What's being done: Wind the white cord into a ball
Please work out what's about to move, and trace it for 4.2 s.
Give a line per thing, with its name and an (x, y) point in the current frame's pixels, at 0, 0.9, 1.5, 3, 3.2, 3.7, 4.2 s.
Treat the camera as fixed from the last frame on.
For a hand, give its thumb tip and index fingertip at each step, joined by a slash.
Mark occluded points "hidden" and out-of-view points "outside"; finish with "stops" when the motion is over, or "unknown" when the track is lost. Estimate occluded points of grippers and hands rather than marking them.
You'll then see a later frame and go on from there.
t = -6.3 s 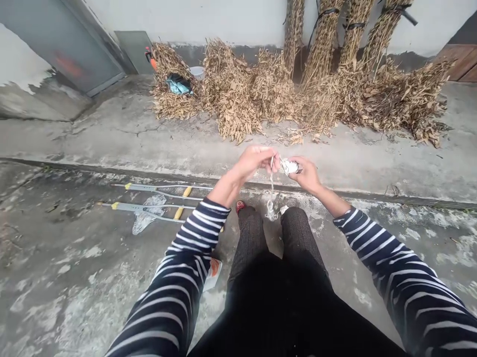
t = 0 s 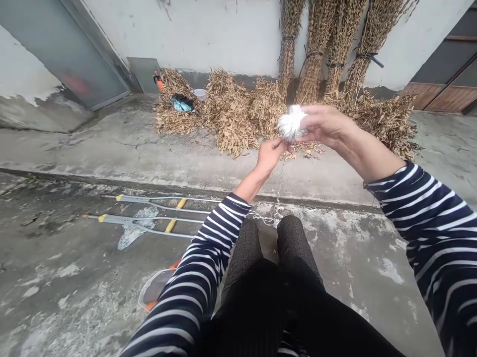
ball of white cord: (292, 124) (329, 35) (285, 113) (300, 95) (282, 118) (301, 127) (292, 151)
right hand: (295, 128)/(292, 115) (335, 43)/(339, 20) (289, 117)/(285, 102) (302, 104)/(305, 89) (284, 123)/(282, 111) (298, 134)/(301, 123) (293, 157)/(288, 146)

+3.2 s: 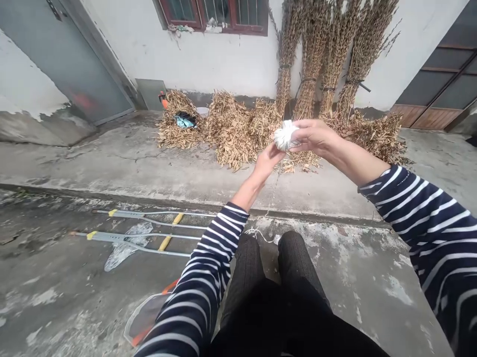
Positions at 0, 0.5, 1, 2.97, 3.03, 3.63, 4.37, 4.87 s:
ball of white cord: (285, 136) (303, 144) (294, 166) (300, 145) (295, 147) (311, 136) (313, 149) (295, 176)
left hand: (285, 153)/(283, 142) (293, 189)/(294, 195) (285, 175)/(283, 185) (286, 172)/(285, 162) (293, 166)/(292, 156) (290, 186)/(289, 187) (252, 205)/(253, 201) (289, 202)/(290, 208)
right hand: (288, 141)/(286, 130) (300, 150)/(303, 140) (295, 172)/(290, 161) (297, 151)/(299, 144) (294, 152)/(296, 145) (309, 139)/(314, 136) (311, 156)/(314, 143) (294, 182)/(298, 170)

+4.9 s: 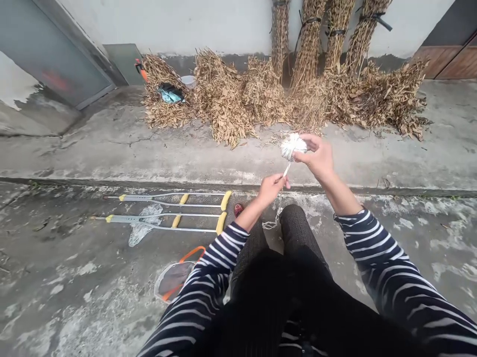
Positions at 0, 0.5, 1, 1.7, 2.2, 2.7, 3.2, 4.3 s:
ball of white cord: (293, 148) (289, 173) (283, 199) (335, 147) (376, 110) (347, 120) (323, 128) (321, 116)
left hand: (287, 177)/(289, 183) (272, 183)/(268, 196) (282, 173)/(277, 180) (278, 185)/(277, 191) (278, 188)/(279, 189) (282, 174)/(282, 166) (295, 164)/(294, 171) unknown
right hand: (291, 155)/(296, 141) (288, 180)/(289, 169) (288, 206)/(283, 186) (334, 158)/(332, 144) (373, 122)/(378, 103) unknown

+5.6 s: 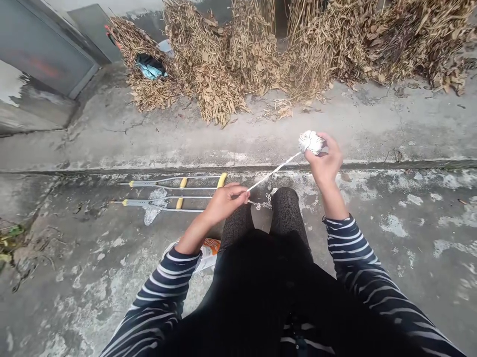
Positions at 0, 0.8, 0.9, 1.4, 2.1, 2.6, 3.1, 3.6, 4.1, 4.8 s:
ball of white cord: (311, 143) (291, 139) (302, 126) outside (256, 114) (269, 94) (269, 103) (255, 155) (257, 173) (278, 165)
left hand: (247, 194)/(246, 204) (283, 166)/(283, 170) (275, 171)/(276, 175) (240, 175)/(239, 176) (265, 143)/(270, 148) (241, 176)/(245, 169) (265, 165)/(268, 172) (235, 151)/(232, 161) (251, 133)/(246, 143) (263, 178)/(263, 181)
right hand: (307, 151)/(314, 136) (289, 146)/(295, 130) (297, 136)/(306, 116) (324, 14)/outside (251, 127)/(253, 103) (268, 110)/(273, 81) (263, 116)/(270, 93) (264, 161)/(255, 148) (264, 180)/(258, 160) (277, 173)/(280, 157)

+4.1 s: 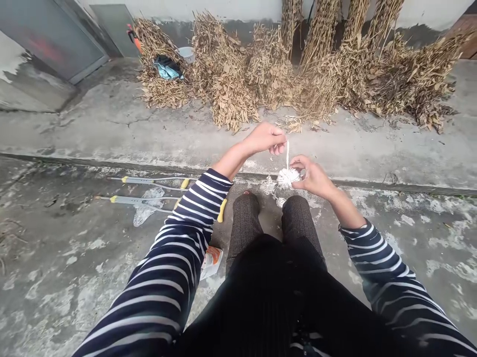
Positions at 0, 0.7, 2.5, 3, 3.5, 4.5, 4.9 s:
ball of white cord: (288, 178) (307, 173) hidden hidden (291, 127) (367, 99) (296, 161)
left hand: (288, 142)/(283, 150) (290, 184)/(287, 188) (301, 187)/(304, 181) (271, 175)/(276, 175) (274, 163)/(277, 156) (244, 178)/(246, 181) (290, 172)/(292, 164)
right hand: (294, 186)/(289, 167) (309, 180)/(310, 167) unknown

